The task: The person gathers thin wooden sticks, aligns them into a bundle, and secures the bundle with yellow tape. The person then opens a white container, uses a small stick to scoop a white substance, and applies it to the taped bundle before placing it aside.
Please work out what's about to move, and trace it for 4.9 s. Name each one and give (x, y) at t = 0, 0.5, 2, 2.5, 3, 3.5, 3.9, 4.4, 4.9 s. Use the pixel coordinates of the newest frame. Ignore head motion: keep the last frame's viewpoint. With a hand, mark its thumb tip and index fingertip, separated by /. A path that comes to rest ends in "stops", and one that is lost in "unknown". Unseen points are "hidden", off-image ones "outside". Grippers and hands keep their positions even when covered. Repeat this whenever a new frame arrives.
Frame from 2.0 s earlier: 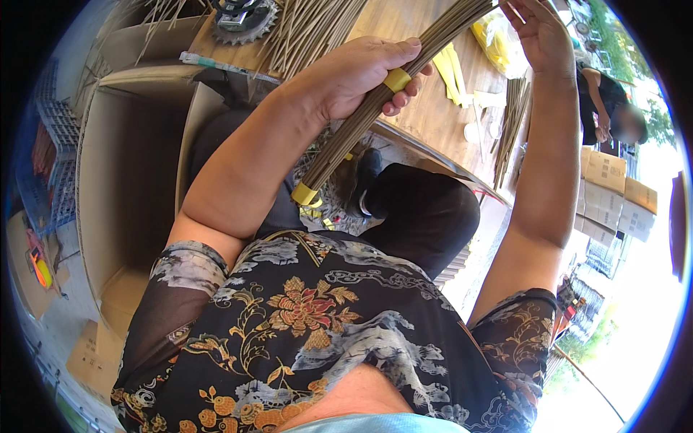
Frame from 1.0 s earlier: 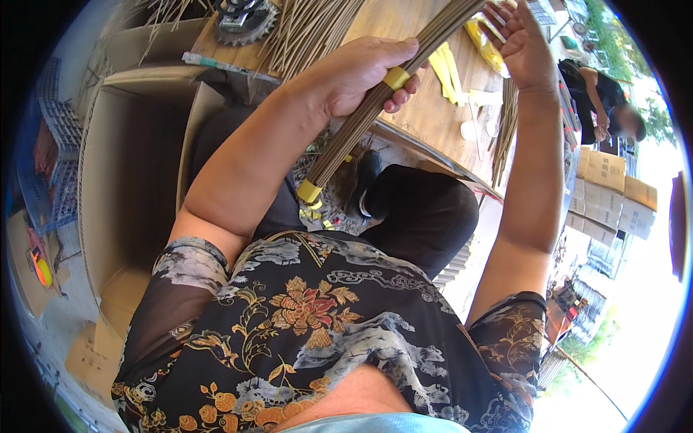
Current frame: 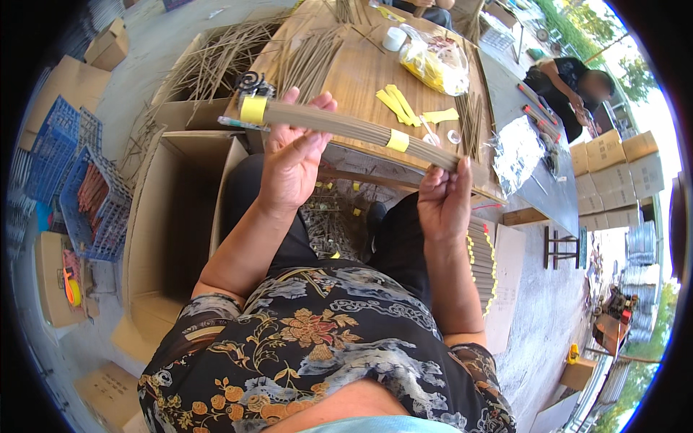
bundle of thin sticks with yellow tape bands: (370, 132) (360, 168) (331, 177) (329, 171) (331, 177) (314, 145) (290, 141) (280, 150) (295, 153)
left hand: (316, 134)/(307, 91) (297, 109)/(309, 80) (266, 81)/(270, 59) (239, 83)/(274, 56) (241, 81)/(275, 76) (184, 61)/(223, 48) (141, 73)/(174, 58) (150, 66)/(169, 62) (164, 65)/(195, 54)
right hand: (466, 162)/(452, 159) (409, 248)/(399, 253) (410, 282)/(404, 284) (408, 281)/(404, 283) (408, 274)/(406, 273) (437, 242)/(447, 251) (435, 234)/(436, 232) (405, 254)/(405, 250) (408, 262)/(406, 261)

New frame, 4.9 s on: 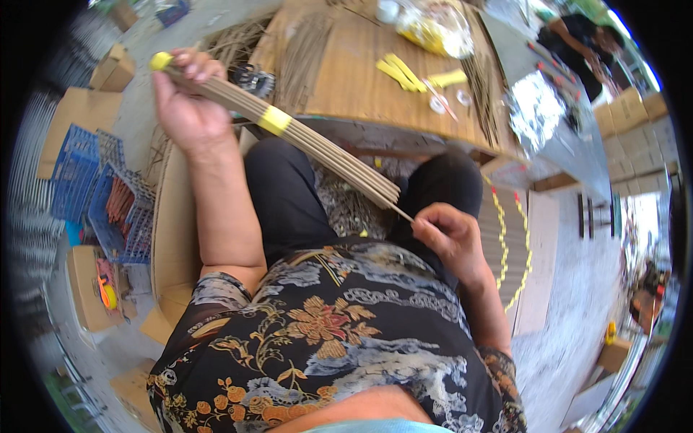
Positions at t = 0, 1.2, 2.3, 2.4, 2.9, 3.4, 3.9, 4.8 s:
bundle of thin sticks with yellow tape bands: (285, 128) (315, 131) (329, 132) (331, 130) (329, 137) (287, 122) (293, 120) (286, 124)
left hand: (150, 75)/(173, 59) (253, 72)/(292, 55) (279, 70)/(316, 46) (289, 70)/(317, 44) (302, 79)/(321, 49) (178, 57)/(193, 36) (197, 53)/(201, 42) (192, 60)/(201, 44)
right hand: (417, 226)/(417, 226) (305, 88)/(312, 78) (312, 90)/(305, 42) (316, 88)/(310, 40) (315, 89)/(307, 46) (417, 188)/(404, 189) (403, 222)/(405, 224) (403, 226)/(403, 229)

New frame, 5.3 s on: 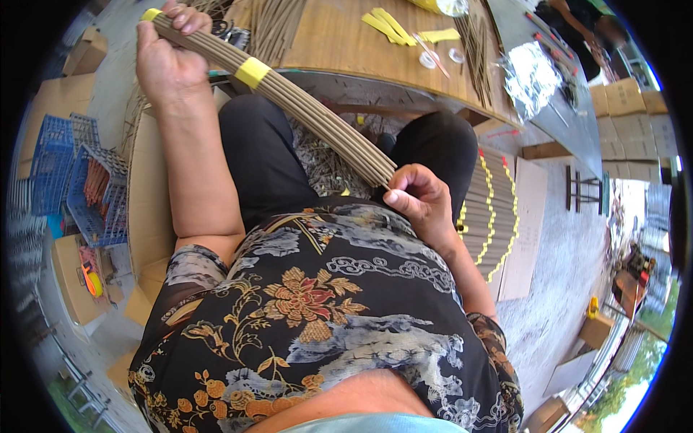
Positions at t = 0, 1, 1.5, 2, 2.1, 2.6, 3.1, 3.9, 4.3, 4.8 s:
bundle of thin sticks with yellow tape bands: (277, 89) (289, 92) (280, 88) (264, 41) (243, 40) (230, 44) (235, 45) (237, 42) stops
left hand: (136, 31)/(170, 6) (159, 26)/(189, 11) (162, 21)/outside (213, 4)/outside (190, 9)/outside (183, 24)/(199, 16) (191, 24)/(207, 14) (196, 19)/(214, 10) (198, 18)/(216, 10) (202, 14)/(220, 9)
right hand: (385, 195)/(396, 193) (384, 193)/(395, 182) (389, 158)/(386, 136) (305, 79)/(305, 87) (303, 44)/(302, 58) (292, 26)/(296, 27) (291, 21)/(310, 22) (317, 23)/(331, 25) (326, 21)/(335, 26) (338, 6)/(335, 9)

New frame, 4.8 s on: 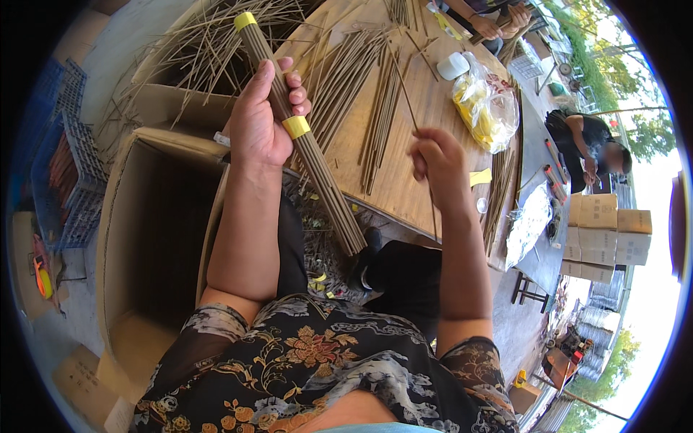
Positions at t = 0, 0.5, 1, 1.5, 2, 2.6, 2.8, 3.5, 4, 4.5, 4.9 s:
bundle of thin sticks with yellow tape bands: (302, 139) (303, 137) (307, 137) (307, 139) (319, 147) (321, 148) (325, 152) (329, 154) (331, 157) stops
single thin wooden stick: (417, 132) (377, 242) (372, 244) (368, 249) (369, 243) (369, 236) (368, 234) (365, 231) (365, 226) (362, 223) (361, 220)
left hand: (262, 62)/(288, 65) (258, 62)/(289, 59) (265, 61)/(292, 66) (268, 65)/(296, 65) (286, 67)/(309, 73) (289, 69)/(312, 74) (298, 72)/(321, 75) (304, 75)/(327, 79) (307, 78)/(330, 81) (310, 81)/(331, 85) (313, 84)/(335, 84)
right hand: (422, 138)/(413, 132) (411, 290)/(406, 282) (397, 285)/(397, 280) (387, 286)/(387, 283) (386, 277)/(387, 274) (382, 268)/(382, 265) (381, 265)/(383, 260) (375, 259)/(380, 257) (375, 251)/(380, 247) (370, 250)/(374, 247) (370, 240)/(374, 237)

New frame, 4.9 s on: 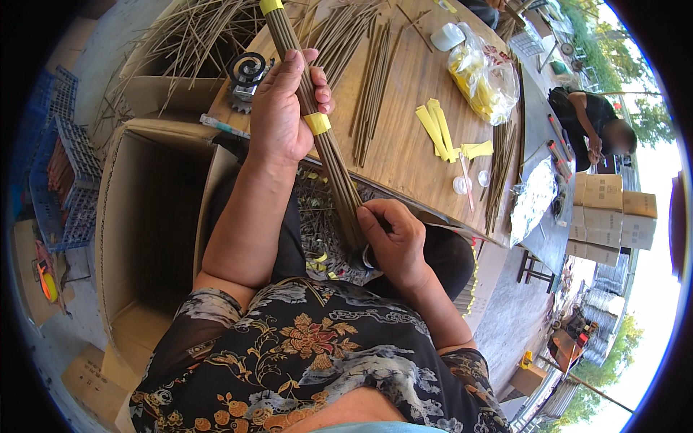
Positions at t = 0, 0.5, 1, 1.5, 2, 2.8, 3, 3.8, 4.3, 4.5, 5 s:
bundle of thin sticks with yellow tape bands: (321, 131) (320, 132) (321, 132) (320, 132) (324, 133) (290, 119) (285, 115) (291, 117) (300, 120) (304, 121) (310, 124)
single thin wooden stick: (353, 193) (353, 193) (351, 190) (350, 193) (348, 185) (368, 222) (368, 219) (371, 226) (376, 231) (378, 233) (380, 236)
left hand: (292, 54)/(318, 54) (292, 54)/(317, 55) (293, 55)/(318, 55) (289, 51)/(316, 54) (293, 55)/(323, 55) (238, 47)/(267, 43) (229, 49)/(253, 48) (238, 49)/(265, 47) (249, 49)/(274, 51) (256, 51)/(283, 50) (264, 53)/(293, 50)
right hand: (363, 213)/(368, 210) (362, 216)/(367, 213) (358, 211)/(364, 208) (356, 215)/(357, 217) (355, 204)/(360, 201) (383, 235)/(390, 220) (387, 260)/(386, 252) (384, 257)/(383, 253) (385, 251)/(382, 248) stops

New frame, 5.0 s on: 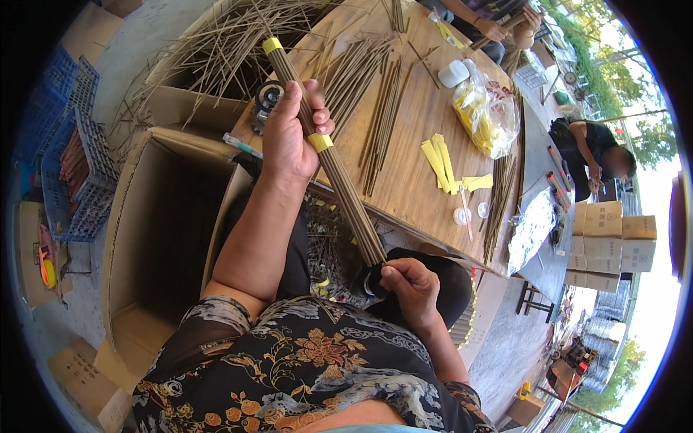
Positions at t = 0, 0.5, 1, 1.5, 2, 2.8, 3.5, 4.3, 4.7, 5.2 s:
bundle of thin sticks with yellow tape bands: (326, 153) (327, 153) (328, 155) (331, 158) (324, 162) (328, 160) (390, 194) (413, 279) (416, 288) (459, 264)
left hand: (290, 84)/(315, 83) (292, 82)/(319, 81) (292, 83)/(319, 82) (296, 87)/(325, 86) (283, 81)/(310, 82) (284, 80)/(313, 85) (402, 162)/(408, 159) (454, 244)/(463, 245) (480, 242)/(478, 249) (487, 333)/(489, 290)
right hand: (385, 270)/(385, 270) (386, 270)/(382, 274) (392, 264)/(384, 274) (383, 274)/(381, 276) (380, 272)/(383, 267) (372, 265)/(383, 264) (370, 251)/(380, 202) (378, 315)/(382, 307) (375, 327)/(380, 321) (388, 318)/(397, 299)

